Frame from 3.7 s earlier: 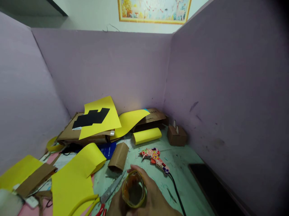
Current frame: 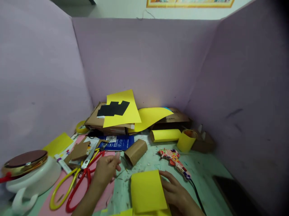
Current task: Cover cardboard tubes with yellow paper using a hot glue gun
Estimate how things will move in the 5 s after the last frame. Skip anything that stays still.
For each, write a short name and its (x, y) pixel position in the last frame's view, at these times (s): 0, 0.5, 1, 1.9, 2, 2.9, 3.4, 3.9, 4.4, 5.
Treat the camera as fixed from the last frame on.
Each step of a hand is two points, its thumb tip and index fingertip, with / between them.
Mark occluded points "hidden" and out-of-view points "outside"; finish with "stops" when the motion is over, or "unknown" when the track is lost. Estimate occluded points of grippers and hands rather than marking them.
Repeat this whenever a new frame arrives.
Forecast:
curled L-shaped yellow paper: (147, 198) outside outside outside outside outside outside outside outside (134, 214)
left hand: (122, 151)/(120, 164) (130, 151)/(127, 167) outside outside outside outside outside outside outside (124, 168)/(125, 166)
right hand: (157, 200)/(151, 208) (161, 190)/(156, 180) (152, 210)/(143, 205) (143, 197)/(147, 204) (143, 197)/(147, 204) (141, 199)/(146, 204) (141, 198)/(148, 203) (139, 191)/(144, 199) (148, 166)/(144, 156) (148, 169)/(156, 151)

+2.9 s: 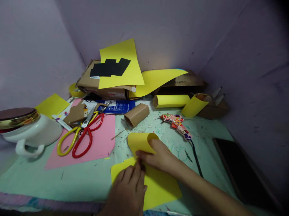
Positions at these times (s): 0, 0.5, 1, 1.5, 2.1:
curled L-shaped yellow paper: (147, 172) (147, 171) (149, 170) (149, 165) (134, 161)
left hand: (143, 183)/(145, 168) (141, 182)/(145, 166) (140, 181)/(146, 165) (138, 183)/(145, 169) (122, 127)/(124, 126)
right hand: (139, 152)/(144, 155) (139, 151)/(146, 155) (137, 147)/(142, 152) (148, 127)/(145, 119) (148, 130)/(157, 115)

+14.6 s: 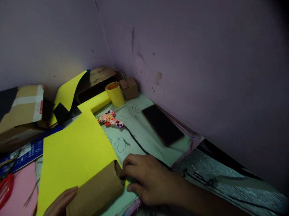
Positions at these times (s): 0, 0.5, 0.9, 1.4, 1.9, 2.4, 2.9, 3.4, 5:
large flat yellow paper sheet: (77, 156) (75, 161) (68, 162) (64, 165) (62, 169) (62, 167) (63, 167) (61, 172) (58, 175)
bare brown cardboard tube: (96, 192) (95, 192) (87, 189) (91, 180) (94, 179) (97, 175) (97, 175) (96, 178) (94, 183)
right hand: (130, 189)/(120, 180) (126, 186)/(124, 181) (117, 178)/(113, 183) (108, 171)/(109, 174) (112, 173)/(110, 176) (112, 172)/(113, 176) (112, 172)/(114, 175) (112, 174)/(115, 179) (106, 185)/(112, 183)

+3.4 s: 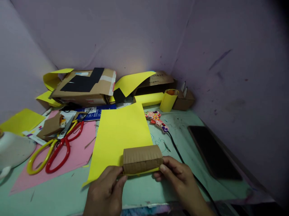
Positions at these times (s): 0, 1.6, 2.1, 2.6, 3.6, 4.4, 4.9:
bare brown cardboard tube: (143, 159) (141, 161) (141, 161) (141, 161) (140, 162) (140, 163) (131, 158)
right hand: (159, 164)/(155, 169) (154, 170)/(156, 172) (155, 172)/(158, 172) (155, 171)/(157, 170) (169, 164)/(165, 154) (172, 143)/(174, 136) (160, 131)/(167, 129)

